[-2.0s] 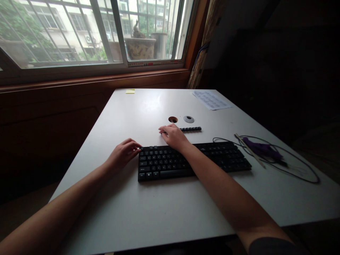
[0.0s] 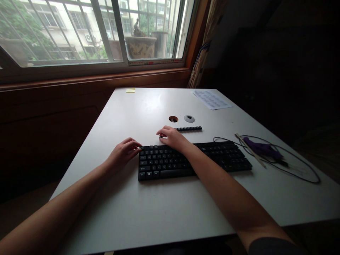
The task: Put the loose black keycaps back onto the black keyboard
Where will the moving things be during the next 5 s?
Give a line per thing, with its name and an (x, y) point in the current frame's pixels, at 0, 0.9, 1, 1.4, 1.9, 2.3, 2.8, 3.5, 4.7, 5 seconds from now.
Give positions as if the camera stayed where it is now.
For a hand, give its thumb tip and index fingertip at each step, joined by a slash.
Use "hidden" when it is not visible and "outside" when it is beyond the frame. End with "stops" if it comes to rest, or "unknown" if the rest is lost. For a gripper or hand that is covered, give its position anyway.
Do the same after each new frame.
black keycap: (161, 136) (160, 137) (160, 137) (160, 138) (160, 138) (159, 140) (159, 145) stops
right hand: (162, 139)/(156, 136) (162, 140)/(157, 138) (161, 140)/(157, 139) (161, 140)/(157, 139) (161, 141)/(157, 139) (160, 142)/(157, 137) (160, 146)/(157, 144) stops

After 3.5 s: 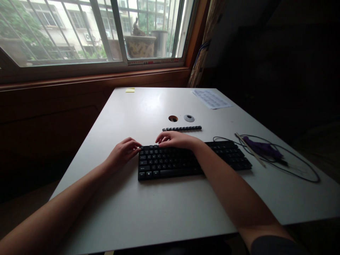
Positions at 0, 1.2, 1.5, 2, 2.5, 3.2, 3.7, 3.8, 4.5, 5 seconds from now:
black keycap: (164, 130) (164, 130) (164, 130) (164, 130) (164, 130) (164, 130) (165, 130) (165, 131) (165, 137) (165, 139)
right hand: (161, 146)/(157, 144) (161, 146)/(158, 144) (161, 145)/(157, 144) (160, 146)/(157, 144) (160, 145)/(157, 144) (163, 136)/(160, 138) (167, 133)/(163, 129) (166, 133)/(164, 131) (167, 140)/(164, 138) (165, 138)/(164, 139)

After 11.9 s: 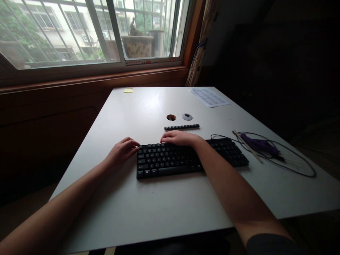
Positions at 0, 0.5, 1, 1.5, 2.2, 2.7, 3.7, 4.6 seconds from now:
right hand: (163, 142)/(161, 144) (162, 144)/(160, 145) (162, 143)/(160, 144) (161, 143)/(160, 144) (153, 144)/(163, 145) (153, 142)/(163, 145) (153, 143)/(162, 144) (155, 137)/(163, 144)

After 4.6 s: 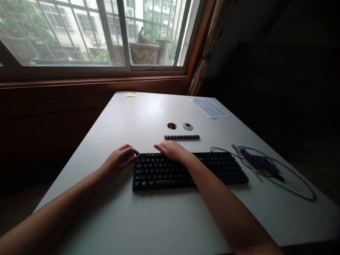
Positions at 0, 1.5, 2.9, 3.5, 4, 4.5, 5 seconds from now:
left hand: (137, 156)/(138, 155) (138, 183)/(146, 156) (138, 177)/(141, 149) (138, 176)/(139, 149) (139, 176)/(139, 148) (137, 175)/(140, 147) (135, 178)/(140, 150)
right hand: (155, 146)/(162, 154) (217, 152)/(212, 152) (215, 155)/(212, 148) (213, 158)/(214, 148) (215, 158)/(213, 148) (193, 142)/(191, 141) (166, 137)/(166, 136)

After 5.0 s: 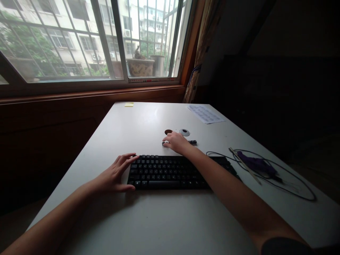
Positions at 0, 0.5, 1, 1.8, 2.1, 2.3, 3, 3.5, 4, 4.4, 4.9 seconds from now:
black keycap: (164, 143) (162, 150) (163, 156) stops
right hand: (163, 144)/(163, 143) (162, 151)/(162, 152) (163, 157)/(163, 157) (163, 156)/(162, 155) (162, 157)/(162, 156) (163, 157)/(162, 155) (163, 156)/(161, 154) (172, 144)/(169, 142) (171, 147)/(166, 144) stops

